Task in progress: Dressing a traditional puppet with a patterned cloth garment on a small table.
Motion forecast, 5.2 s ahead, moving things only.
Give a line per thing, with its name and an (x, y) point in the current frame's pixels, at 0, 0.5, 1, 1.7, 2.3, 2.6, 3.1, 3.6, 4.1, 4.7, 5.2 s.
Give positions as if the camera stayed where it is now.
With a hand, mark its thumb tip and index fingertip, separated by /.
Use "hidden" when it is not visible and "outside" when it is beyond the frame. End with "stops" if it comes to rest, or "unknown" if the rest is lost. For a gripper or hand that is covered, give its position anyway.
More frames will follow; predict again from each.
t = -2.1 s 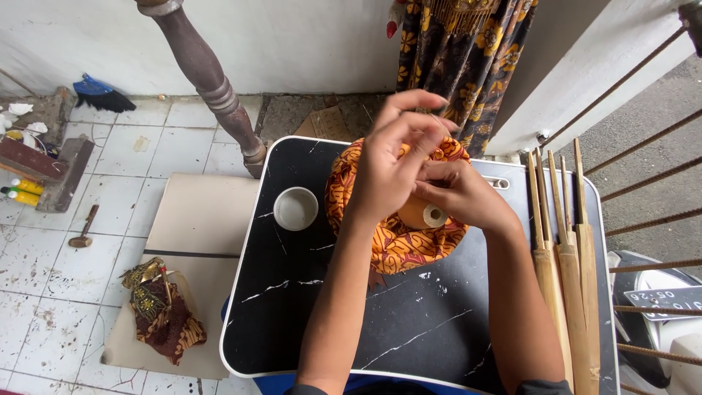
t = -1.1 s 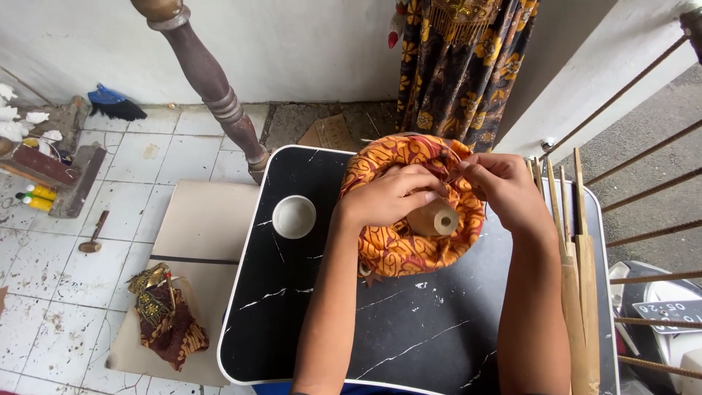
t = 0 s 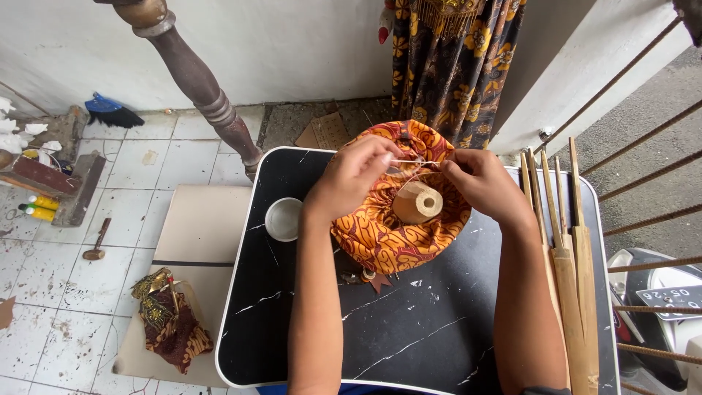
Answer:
left hand: (391, 161)/(390, 171) (357, 141)/(339, 165) (401, 183)/(408, 144) (402, 168)/(401, 174) (415, 161)/(415, 181) (407, 154)/(407, 173) (403, 153)/(400, 172) (403, 169)/(394, 188) (399, 177)/(389, 196) (400, 156)/(411, 161) (405, 156)/(417, 146)
right hand: (444, 165)/(443, 183) (438, 177)/(446, 184) (428, 189)/(420, 180) (428, 195)/(429, 192) (431, 192)/(430, 192) (429, 175)/(435, 197) (432, 164)/(447, 186) (416, 175)/(435, 194) (428, 185)/(450, 203) (441, 167)/(430, 164) (439, 167)/(431, 155)

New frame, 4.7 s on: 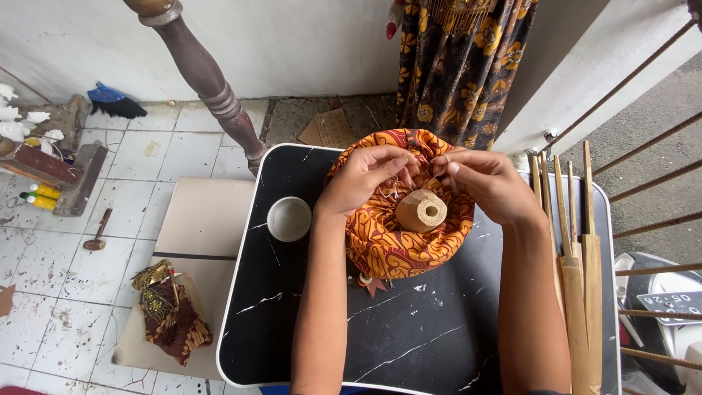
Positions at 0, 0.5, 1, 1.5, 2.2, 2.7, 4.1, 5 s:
left hand: (407, 157)/(418, 162) (412, 157)/(424, 147) (423, 169)/(420, 155) (430, 167)/(432, 162) (424, 164)/(428, 161) (420, 163)/(423, 155) (422, 161)/(416, 152) (419, 174)/(414, 166)
right hand: (449, 169)/(437, 165) (446, 169)/(438, 156) (439, 168)/(439, 154) (427, 164)/(429, 158) (425, 169)/(427, 158) (423, 163)/(423, 160) (426, 163)/(432, 159) (423, 165)/(422, 165)

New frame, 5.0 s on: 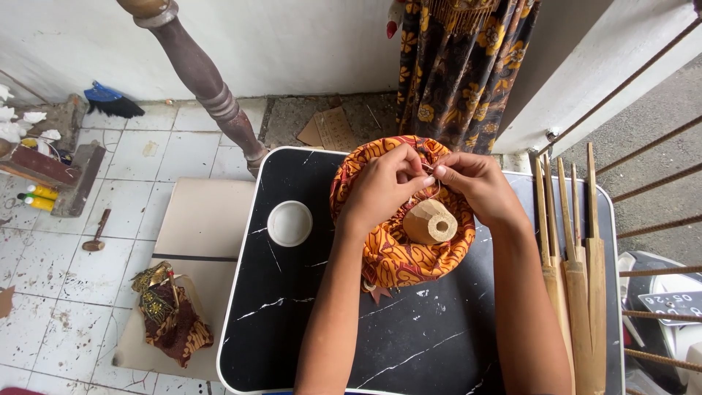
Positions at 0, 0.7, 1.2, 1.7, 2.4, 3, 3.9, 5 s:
left hand: (423, 181)/(418, 173) (412, 174)/(404, 166) (410, 173)/(404, 165) (412, 171)/(405, 164) (418, 168)/(429, 166) (399, 163)/(404, 172) (404, 205)/(389, 215) (393, 155)/(390, 159)
right hand: (428, 172)/(427, 172) (427, 188)/(425, 183) (428, 181)/(422, 178) (432, 171)/(428, 170) (429, 169)/(433, 170) (442, 182)/(448, 182) (442, 199)/(443, 203) (439, 261)/(425, 213)

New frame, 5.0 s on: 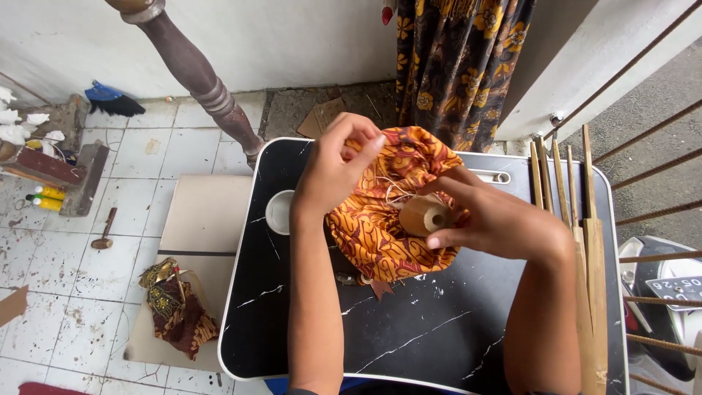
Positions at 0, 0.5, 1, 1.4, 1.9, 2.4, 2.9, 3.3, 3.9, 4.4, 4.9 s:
wooden puppet with orange batik garment: (395, 205) (388, 198) (391, 198) (422, 106) (442, 115) (433, 131) (405, 160) (402, 161) (426, 164) (435, 166) (437, 185)
left hand: (380, 138)/(378, 143) (373, 140)/(373, 134) (373, 144)/(368, 128) (326, 108)/(326, 100) (356, 130)/(359, 82) (367, 138)/(342, 79) (413, 147)/(355, 78) (426, 161)/(384, 77) (399, 184)/(386, 131) (388, 220)/(376, 142) (376, 215)/(385, 200)
right hand: (429, 244)/(416, 197) (416, 208)/(411, 177) (414, 214)/(412, 182) (475, 133)/(461, 103) (465, 135)/(458, 105) (455, 131)/(459, 103) (460, 145)/(472, 107) (405, 168)/(422, 105) (454, 110)/(456, 142) (475, 111)/(469, 120) (500, 111)/(498, 106)

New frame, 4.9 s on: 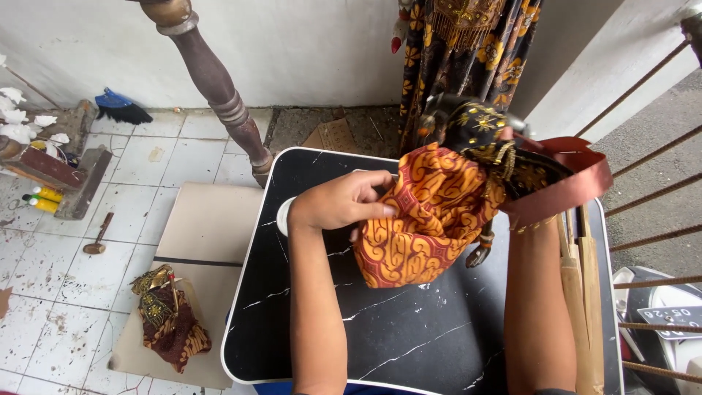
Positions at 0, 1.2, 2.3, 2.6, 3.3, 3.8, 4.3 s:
wooden puppet with orange batik garment: (450, 192) (416, 217) (407, 220) (417, 196) (412, 194) (414, 196) (415, 211)
left hand: (395, 216)/(402, 203) (406, 213)/(405, 151) (403, 186)/(408, 170) (424, 214)/(414, 168) (390, 174)/(404, 167) (398, 179)/(403, 167) (407, 212)/(412, 153)
right hand: (509, 128)/(505, 125) (473, 183)/(477, 166) (419, 234)/(408, 231) (457, 162)/(455, 156) (454, 197)/(435, 165) (449, 186)/(443, 179) (445, 218)/(437, 175)

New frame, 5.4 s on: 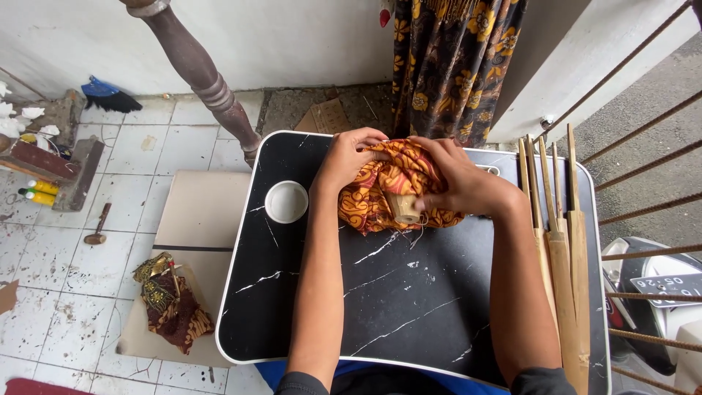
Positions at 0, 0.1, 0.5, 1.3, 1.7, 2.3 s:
wooden puppet with orange batik garment: (397, 187) (397, 185) (398, 187) (417, 195) stops
left hand: (390, 156)/(387, 136) (388, 151)/(385, 133) (387, 167)/(396, 133) (420, 127)/(416, 124) (428, 114)/(423, 106) (394, 115)/(404, 132)
right hand: (410, 211)/(412, 141) (409, 223)/(407, 144) (412, 204)/(405, 149) (461, 130)/(444, 117) (497, 123)/(479, 103) (525, 132)/(506, 109)

